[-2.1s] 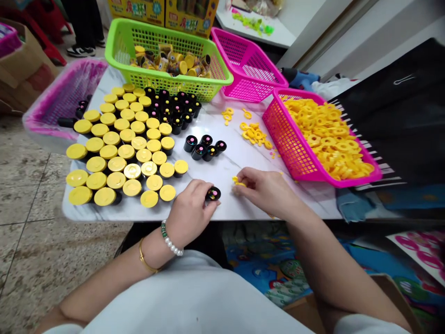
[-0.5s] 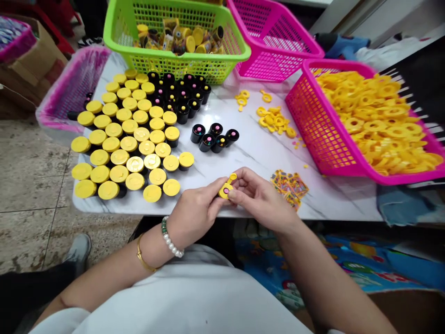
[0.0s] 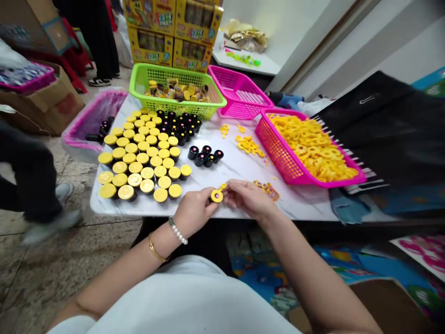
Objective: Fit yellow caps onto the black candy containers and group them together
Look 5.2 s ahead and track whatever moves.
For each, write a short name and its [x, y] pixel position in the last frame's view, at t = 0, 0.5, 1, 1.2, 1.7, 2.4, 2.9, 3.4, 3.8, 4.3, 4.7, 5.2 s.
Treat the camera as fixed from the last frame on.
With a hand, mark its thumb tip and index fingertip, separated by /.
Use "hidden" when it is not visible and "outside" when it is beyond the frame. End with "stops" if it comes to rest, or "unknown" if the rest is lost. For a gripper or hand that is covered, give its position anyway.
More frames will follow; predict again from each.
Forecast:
black candy container: [216, 199] [212, 197] [204, 155] stops
black candy container: [193, 152] [193, 152] [193, 152] [193, 152] [193, 152] [193, 152] [193, 152] [193, 152] [193, 152] [193, 152] [193, 152] [216, 163]
black candy container: [209, 161] [209, 161] [209, 161] [209, 161] [209, 161] hidden hidden [211, 162] [224, 172] [234, 176] stops
yellow cap: [218, 195] [213, 193] [205, 150] stops
yellow cap: hidden hidden hidden hidden hidden hidden hidden hidden hidden hidden [252, 143] [257, 166]
left hand: [215, 203]/[217, 197] [214, 203]/[216, 194] [210, 204]/[210, 198] [211, 203]/[214, 202] [213, 204]/[217, 200] [216, 208]/[217, 204] [225, 215]/[225, 211] [205, 168]/[197, 167] [192, 159]/[186, 164] [229, 216]/[236, 194] [213, 178]/[214, 160] [213, 169]/[221, 154]
right hand: [221, 184]/[221, 194] [212, 192]/[216, 194] [201, 164]/[202, 173] [218, 162]/[215, 172] [224, 136]/[219, 134] [201, 165]/[184, 145] [196, 165]/[188, 150] [207, 168]/[200, 154] [219, 179]/[212, 162] [240, 145]/[242, 143] [244, 141]/[247, 144] [258, 164]/[255, 167]

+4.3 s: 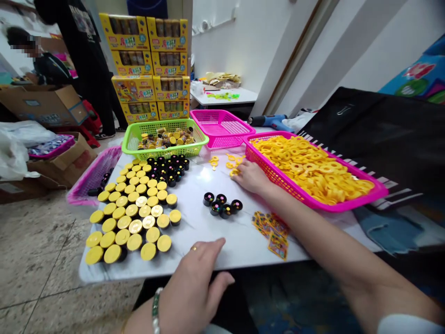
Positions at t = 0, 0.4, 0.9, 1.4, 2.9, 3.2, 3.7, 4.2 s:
black candy container: [209, 199] [209, 199] [209, 201] [212, 245] [216, 257] [217, 259] [209, 258] [175, 221]
yellow cap: hidden [244, 172] [247, 203] [219, 249] [216, 253] [216, 254] [210, 254] [174, 216]
left hand: [224, 272]/[227, 241] [206, 219]/[204, 199] [206, 208]/[212, 191] [217, 252]/[214, 240] [219, 260]/[219, 247] [218, 262]/[220, 252] [210, 270]/[210, 238] [194, 301]/[205, 299]
right hand: [232, 176]/[235, 173] [235, 172]/[239, 174] [245, 202]/[246, 204] [219, 247]/[218, 242] [228, 248]/[222, 246] [227, 264]/[223, 249] [200, 242]/[208, 243] [220, 187]/[217, 188]

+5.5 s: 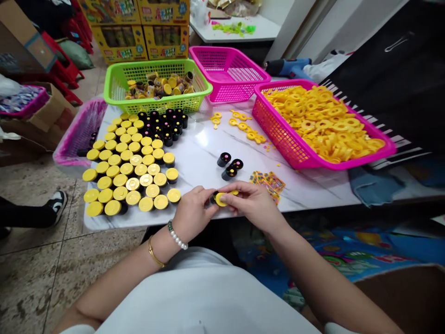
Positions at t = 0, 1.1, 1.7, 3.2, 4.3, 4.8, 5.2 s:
black candy container: [213, 199] [220, 202] [220, 203] [182, 184] stops
black candy container: [229, 173] [229, 173] [229, 173] [229, 173] [221, 198] stops
yellow cap: [222, 199] [224, 199] [223, 201] [181, 180] stops
yellow cap: hidden hidden hidden hidden [235, 198] [223, 197] [224, 196]
left hand: [217, 203]/[221, 194] [220, 207]/[226, 204] [217, 208]/[223, 212] [213, 228]/[223, 222] [220, 204]/[217, 194] [221, 204]/[220, 199] [226, 198]/[224, 199]
right hand: [218, 196]/[218, 194] [217, 191]/[226, 195] [219, 195]/[226, 196] [194, 184]/[198, 184] [236, 191]/[229, 192] [219, 191]/[222, 194] [219, 192]/[227, 196]

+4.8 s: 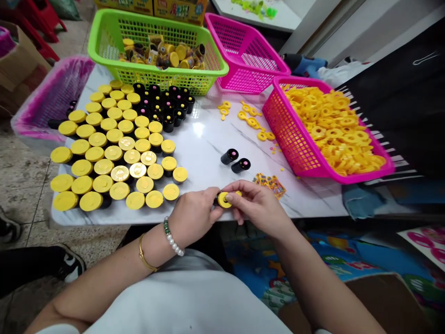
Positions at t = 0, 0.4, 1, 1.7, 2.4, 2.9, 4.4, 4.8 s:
black candy container: [220, 199] [220, 199] [224, 203] [222, 202] [188, 166] [181, 163] stops
black candy container: [229, 156] [229, 156] [229, 156] [229, 156] [229, 156] [229, 156] [213, 198] [213, 199]
yellow cap: [225, 199] [226, 198] [227, 199] [225, 199] [187, 161] [181, 158] stops
yellow cap: hidden hidden hidden hidden hidden [259, 135] [222, 200] [219, 200]
left hand: [220, 206]/[219, 200] [229, 200]/[226, 201] [226, 208]/[228, 196] [218, 207]/[221, 202] [217, 231]/[221, 231] [225, 184]/[226, 165] [214, 202]/[217, 194] [217, 204]/[217, 198]
right hand: [223, 193]/[223, 195] [224, 193]/[229, 198] [237, 191]/[234, 193] [224, 198]/[226, 196] [188, 159]/[188, 164] [261, 134]/[259, 133] [220, 204]/[216, 190] [214, 200]/[218, 193]

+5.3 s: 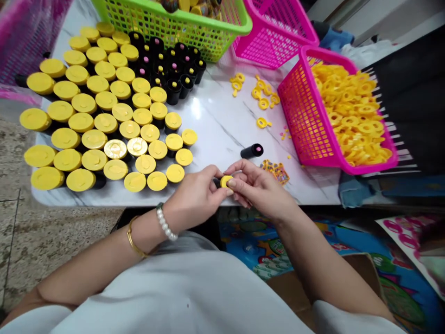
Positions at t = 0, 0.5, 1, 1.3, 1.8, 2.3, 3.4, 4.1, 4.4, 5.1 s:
black candy container: [218, 182] [220, 183] [221, 185] [217, 184] [220, 171] [196, 148] stops
black candy container: [252, 151] [252, 151] [252, 151] [252, 151] [252, 151] [252, 151] [228, 179] [231, 174] [233, 180] [231, 178]
yellow cap: [227, 182] [228, 183] [228, 183] [221, 181] [222, 161] [197, 143] stops
yellow cap: [263, 122] [263, 122] [263, 122] [263, 122] [263, 122] [269, 113] [239, 183] [240, 176] stops
left hand: [229, 191]/[225, 184] [225, 181]/[225, 183] [228, 191]/[229, 181] [221, 190]/[224, 183] [217, 194]/[219, 171] [240, 188]/[240, 164] [235, 185]/[233, 177] [241, 177]/[239, 182] [242, 188]/[239, 178] [229, 190]/[230, 172]
right hand: [225, 180]/[227, 176] [226, 179]/[232, 175] [246, 182]/[238, 179] [219, 178]/[226, 179] [211, 171]/[214, 162] [262, 119]/[261, 112] [242, 178]/[236, 171] [238, 173]/[243, 175] [240, 174]/[247, 171] [234, 174]/[233, 170]

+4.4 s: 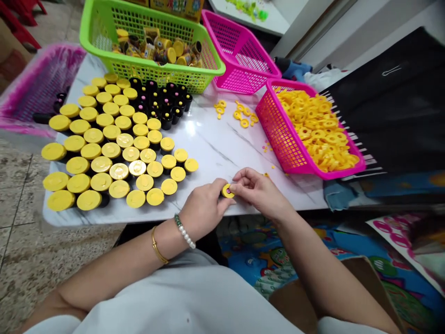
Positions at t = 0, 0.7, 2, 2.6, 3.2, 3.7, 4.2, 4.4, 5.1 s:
black candy container: [224, 192] [221, 191] [191, 178] stops
yellow cap: [228, 190] [226, 189] [192, 175] stops
left hand: [232, 199]/[229, 190] [221, 202]/[221, 185] [183, 209]/[196, 219] [194, 162]/[196, 164] [148, 69]/[150, 76] [41, 12]/[81, 56] [51, 33]/[110, 72] [60, 36]/[117, 75] [93, 41]/[132, 71]
right hand: [229, 187]/[235, 184] [223, 187]/[223, 183] [193, 86]/[193, 83] [191, 83]/[190, 81] [189, 78]/[183, 88] unknown

